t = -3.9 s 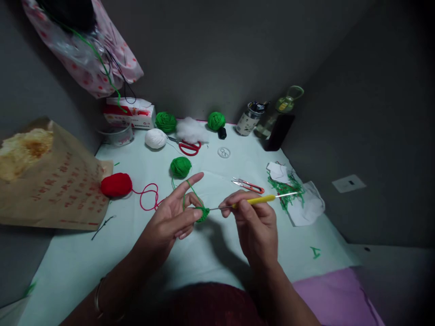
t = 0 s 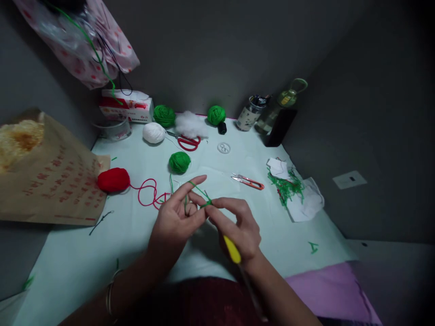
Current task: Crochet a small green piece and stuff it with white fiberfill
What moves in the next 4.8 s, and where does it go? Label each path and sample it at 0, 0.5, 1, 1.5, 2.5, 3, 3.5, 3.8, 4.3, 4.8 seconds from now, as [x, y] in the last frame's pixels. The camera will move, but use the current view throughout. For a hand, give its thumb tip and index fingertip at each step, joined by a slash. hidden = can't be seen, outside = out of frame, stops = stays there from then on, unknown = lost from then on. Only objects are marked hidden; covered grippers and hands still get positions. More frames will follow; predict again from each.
yellow-handled crochet hook: [232, 251] [260, 207] [253, 200] [251, 191] [256, 196] [255, 190] [249, 187] [258, 192] [266, 230] [268, 209]
left hand: [214, 207]/[205, 179] [212, 201]/[210, 180] [213, 203]/[214, 185] [213, 207]/[214, 184] [208, 196]/[209, 181] [209, 199]/[212, 182] [209, 202]/[210, 183] [209, 202]/[209, 184] [209, 202]/[208, 182] [206, 200]/[208, 182]
right hand: [214, 218]/[205, 210] [230, 200]/[220, 199] [229, 197]/[218, 197] [240, 190]/[230, 195] [234, 195]/[225, 194] [237, 190]/[229, 191] [237, 187]/[226, 193] [237, 193]/[226, 196] [226, 212]/[214, 207] [236, 202]/[224, 201]

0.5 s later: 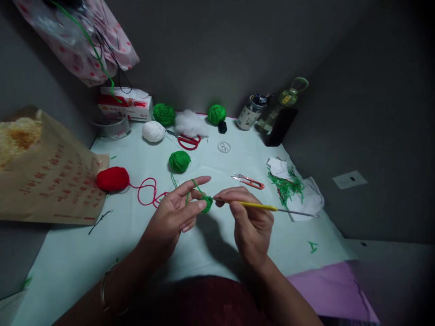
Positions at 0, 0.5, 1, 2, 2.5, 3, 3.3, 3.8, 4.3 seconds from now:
yellow-handled crochet hook: [262, 206] [254, 200] [252, 190] [258, 196] [257, 190] [250, 187] [260, 192] [268, 230] [269, 209]
right hand: [231, 199]/[221, 199] [229, 197]/[219, 196] [241, 190]/[231, 194] [234, 194]/[226, 194] [238, 190]/[230, 191] [238, 187]/[227, 192] [238, 193]/[227, 196] [226, 212]/[215, 207] [237, 202]/[225, 200]

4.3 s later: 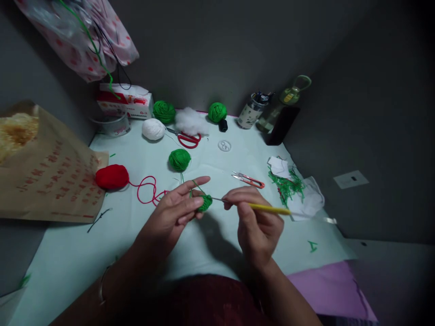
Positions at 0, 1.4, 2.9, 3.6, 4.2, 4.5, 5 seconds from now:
yellow-handled crochet hook: [271, 209] [272, 221] [262, 196] [274, 217] [250, 246] [224, 248] [255, 204]
left hand: [207, 198]/[209, 180] [209, 202]/[213, 183] [208, 201]/[209, 182] [207, 203]/[211, 183] [205, 200]/[209, 182] [209, 197]/[202, 172] [213, 202]/[211, 181]
right hand: [238, 201]/[225, 200] [233, 208]/[221, 204] [233, 198]/[220, 199] [234, 207]/[220, 207] [220, 215]/[207, 210] [213, 214]/[197, 212] [224, 200]/[213, 198]

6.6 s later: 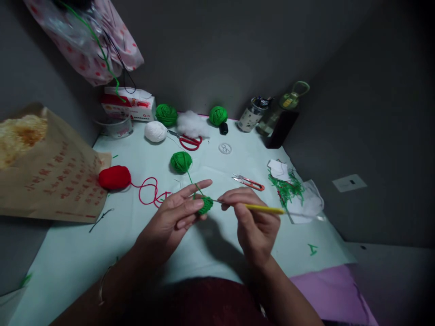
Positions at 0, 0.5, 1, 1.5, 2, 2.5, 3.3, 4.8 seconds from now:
yellow-handled crochet hook: [266, 209] [263, 199] [226, 247] [250, 192] [248, 243] [255, 207] [250, 190] [253, 198]
right hand: [235, 203]/[222, 201] [234, 198]/[224, 200] [210, 216]/[202, 207] [232, 193]/[222, 194] [215, 217]/[203, 210] [222, 204]/[211, 201] [236, 193]/[224, 196] [228, 196]/[219, 195]

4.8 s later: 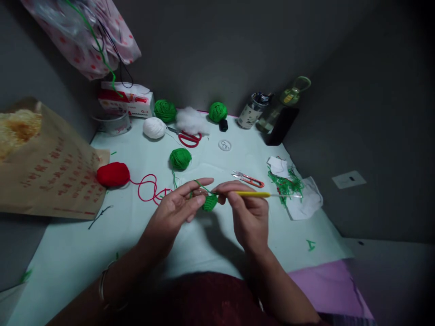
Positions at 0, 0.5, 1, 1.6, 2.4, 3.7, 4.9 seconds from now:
yellow-handled crochet hook: [253, 194] [257, 189] [259, 188] [274, 226] [241, 236] [272, 206] [266, 234]
left hand: [209, 195]/[212, 180] [212, 198]/[215, 183] [211, 205]/[212, 181] [213, 202]/[208, 179] [216, 203]/[209, 174] [207, 198]/[211, 179] [214, 207]/[194, 168]
right hand: [228, 192]/[219, 191] [236, 190]/[226, 191] [241, 191]/[228, 196] [232, 212]/[219, 208] [219, 206]/[209, 200] [240, 200]/[226, 198] [225, 215]/[212, 209]

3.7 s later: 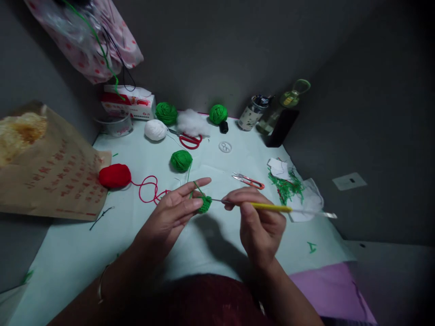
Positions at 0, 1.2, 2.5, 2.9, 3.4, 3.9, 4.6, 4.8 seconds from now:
yellow-handled crochet hook: [271, 207] [265, 236] [254, 202] [266, 203] [277, 220] [248, 238] [244, 181] [244, 177]
small green crochet piece: [204, 204] [205, 205] [210, 205] [205, 204] [206, 204] [210, 207] [211, 194] [213, 190]
left hand: [207, 199]/[211, 181] [214, 209]/[194, 170] [214, 202]/[214, 181] [209, 204]/[208, 182] [210, 202]/[212, 182] [214, 197]/[216, 183] [216, 182]/[214, 187] [220, 180]/[215, 184]
right hand: [239, 202]/[225, 200] [225, 216]/[212, 211] [229, 198]/[221, 196] [237, 201]/[225, 202] [241, 209]/[228, 203] [222, 212]/[214, 205] [224, 186]/[218, 182] [221, 190]/[218, 177]

